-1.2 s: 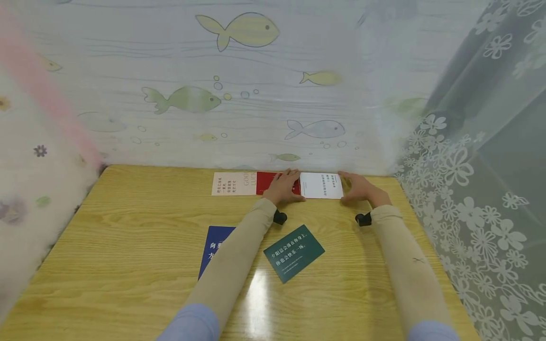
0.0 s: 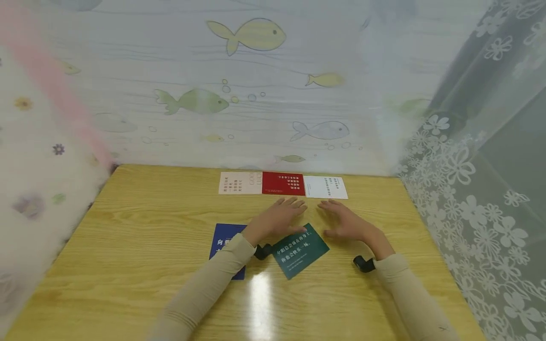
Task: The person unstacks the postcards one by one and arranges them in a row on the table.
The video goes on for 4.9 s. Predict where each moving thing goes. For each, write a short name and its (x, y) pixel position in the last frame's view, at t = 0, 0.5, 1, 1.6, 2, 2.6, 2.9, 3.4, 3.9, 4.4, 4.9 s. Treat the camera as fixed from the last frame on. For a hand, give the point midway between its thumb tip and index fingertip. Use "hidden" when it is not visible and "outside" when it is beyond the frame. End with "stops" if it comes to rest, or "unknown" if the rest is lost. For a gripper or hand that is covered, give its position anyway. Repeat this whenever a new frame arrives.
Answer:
dark green postcard: (299, 251) (303, 248) (295, 254) (293, 265) (294, 266) (291, 269) stops
left hand: (304, 219) (300, 262) (287, 271) (270, 263) unknown
right hand: (318, 218) (308, 242) (305, 254) (310, 267) (314, 265) (312, 270) stops

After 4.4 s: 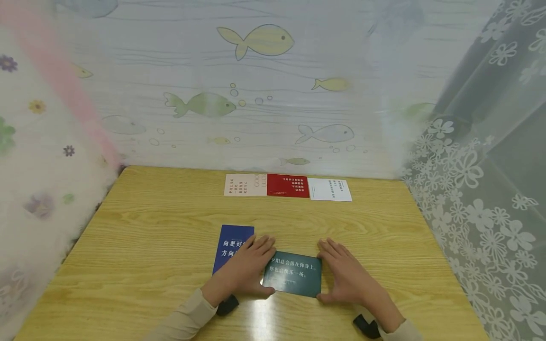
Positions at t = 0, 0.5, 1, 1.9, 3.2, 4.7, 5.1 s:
dark green postcard: (293, 274) (293, 271) (294, 266) (300, 257) (336, 231) (358, 208) (361, 206)
left hand: (273, 269) (270, 267) (271, 261) (276, 253) unknown
right hand: (314, 277) (315, 274) (316, 269) (323, 261) (357, 236) (373, 210) (374, 208)

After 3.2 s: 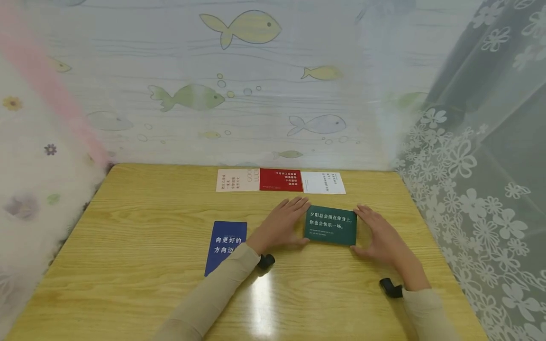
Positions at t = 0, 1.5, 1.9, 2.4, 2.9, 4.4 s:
dark green postcard: (330, 225) (352, 201) (354, 199) (357, 196) (361, 191) (364, 185)
right hand: (351, 229) (367, 203) (368, 201) (371, 198) (375, 193) (379, 187)

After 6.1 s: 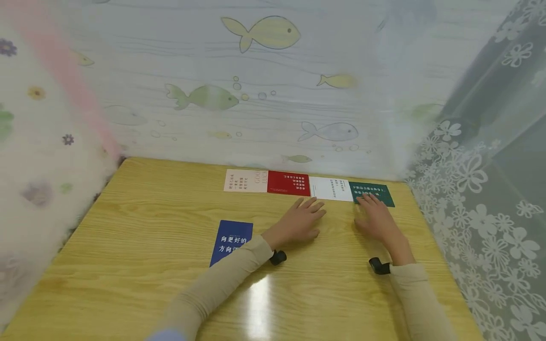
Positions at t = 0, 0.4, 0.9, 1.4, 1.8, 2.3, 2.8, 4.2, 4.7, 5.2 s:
left hand: (320, 220) (297, 232) (256, 242) (236, 259) (232, 270) (225, 262) (216, 252) (210, 248) stops
right hand: (353, 209) (324, 219) (283, 235) (249, 242) (243, 246) (251, 270) (256, 247) stops

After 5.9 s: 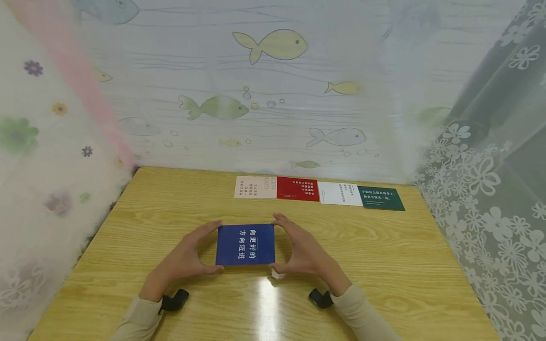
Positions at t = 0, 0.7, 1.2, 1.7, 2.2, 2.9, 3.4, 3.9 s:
blue postcard: (246, 244) (240, 238) (232, 230) (224, 223) (218, 216) (212, 201) (212, 189) (212, 186)
left hand: (220, 246) (213, 242) (204, 234) (198, 226) (193, 218) (188, 202) (190, 188) (190, 185)
right hand: (269, 244) (263, 237) (253, 228) (245, 221) (237, 214) (231, 200) (230, 190) (230, 186)

